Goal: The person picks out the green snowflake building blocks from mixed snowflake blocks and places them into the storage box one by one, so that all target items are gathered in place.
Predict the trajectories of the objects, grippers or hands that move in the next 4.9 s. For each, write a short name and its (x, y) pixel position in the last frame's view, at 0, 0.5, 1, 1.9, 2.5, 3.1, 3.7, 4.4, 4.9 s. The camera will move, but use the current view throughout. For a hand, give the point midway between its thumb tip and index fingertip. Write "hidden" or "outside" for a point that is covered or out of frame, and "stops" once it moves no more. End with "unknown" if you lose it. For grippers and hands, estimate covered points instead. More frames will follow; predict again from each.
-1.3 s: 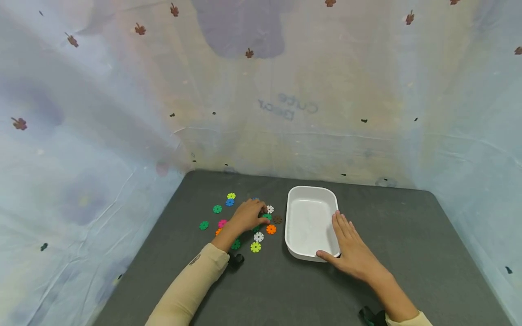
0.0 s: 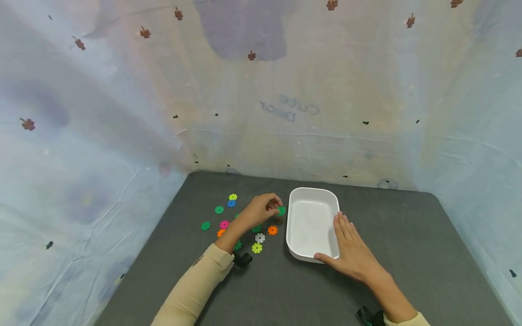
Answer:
green snowflake block: (281, 211) (302, 220) (316, 236) (321, 246) stops
green snowflake block: (256, 229) (256, 229) (256, 229) (256, 229) (256, 229) (256, 229) (256, 227) (260, 224) (281, 216)
left hand: (278, 211) (298, 220) (313, 235) (318, 241) (294, 218) (258, 224) (253, 229) (257, 223) (277, 214)

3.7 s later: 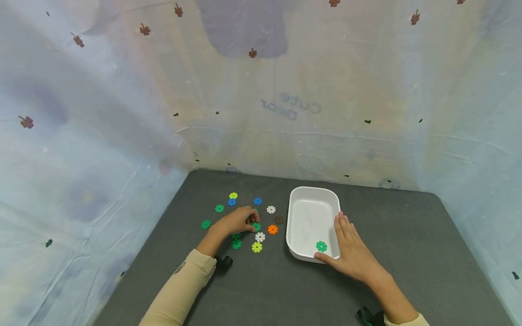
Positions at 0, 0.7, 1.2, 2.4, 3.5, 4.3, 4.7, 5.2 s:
green snowflake block: (256, 226) (261, 223) (281, 216) (321, 231) stops
left hand: (253, 228) (257, 222) (278, 214) (317, 228) (314, 221) (268, 207) (253, 211) (251, 214)

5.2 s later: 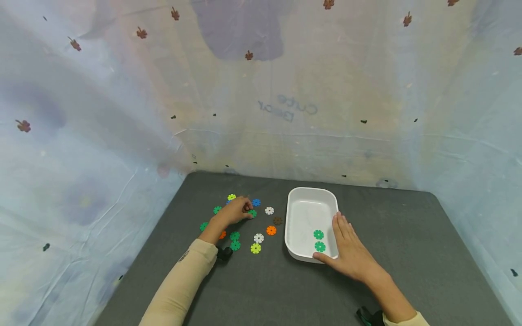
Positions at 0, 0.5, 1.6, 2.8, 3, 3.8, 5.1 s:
green snowflake block: (252, 214) (253, 213) (291, 207) (318, 221) stops
left hand: (249, 215) (249, 213) (286, 204) (314, 218) (315, 220) (312, 213) (246, 211)

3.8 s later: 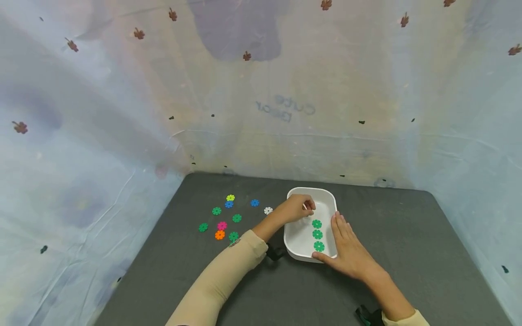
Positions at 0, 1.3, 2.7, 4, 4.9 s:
green snowflake block: (237, 218) (237, 218) (242, 218) (297, 206) (313, 211)
left hand: (311, 212) (245, 211) (240, 218) (294, 205) (311, 209)

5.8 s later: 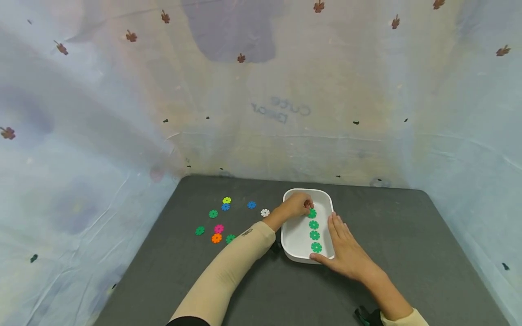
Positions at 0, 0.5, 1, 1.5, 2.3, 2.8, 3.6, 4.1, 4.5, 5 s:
green snowflake block: (230, 238) (230, 238) (230, 238) (230, 238) (230, 238) (230, 239) (231, 238) (248, 232) (269, 222) (291, 230)
left hand: (308, 211) (309, 208) (298, 204) (262, 216) (226, 237) (226, 240) (226, 239) (243, 230) (264, 222) (288, 228)

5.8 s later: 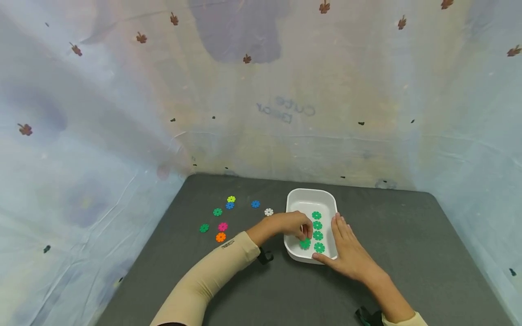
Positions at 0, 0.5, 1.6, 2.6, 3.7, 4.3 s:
green snowflake block: (234, 247) (234, 247) (234, 247) (234, 247) (252, 234) (281, 224)
left hand: (304, 240) (305, 244) (264, 227) (230, 249) (248, 233) (278, 223)

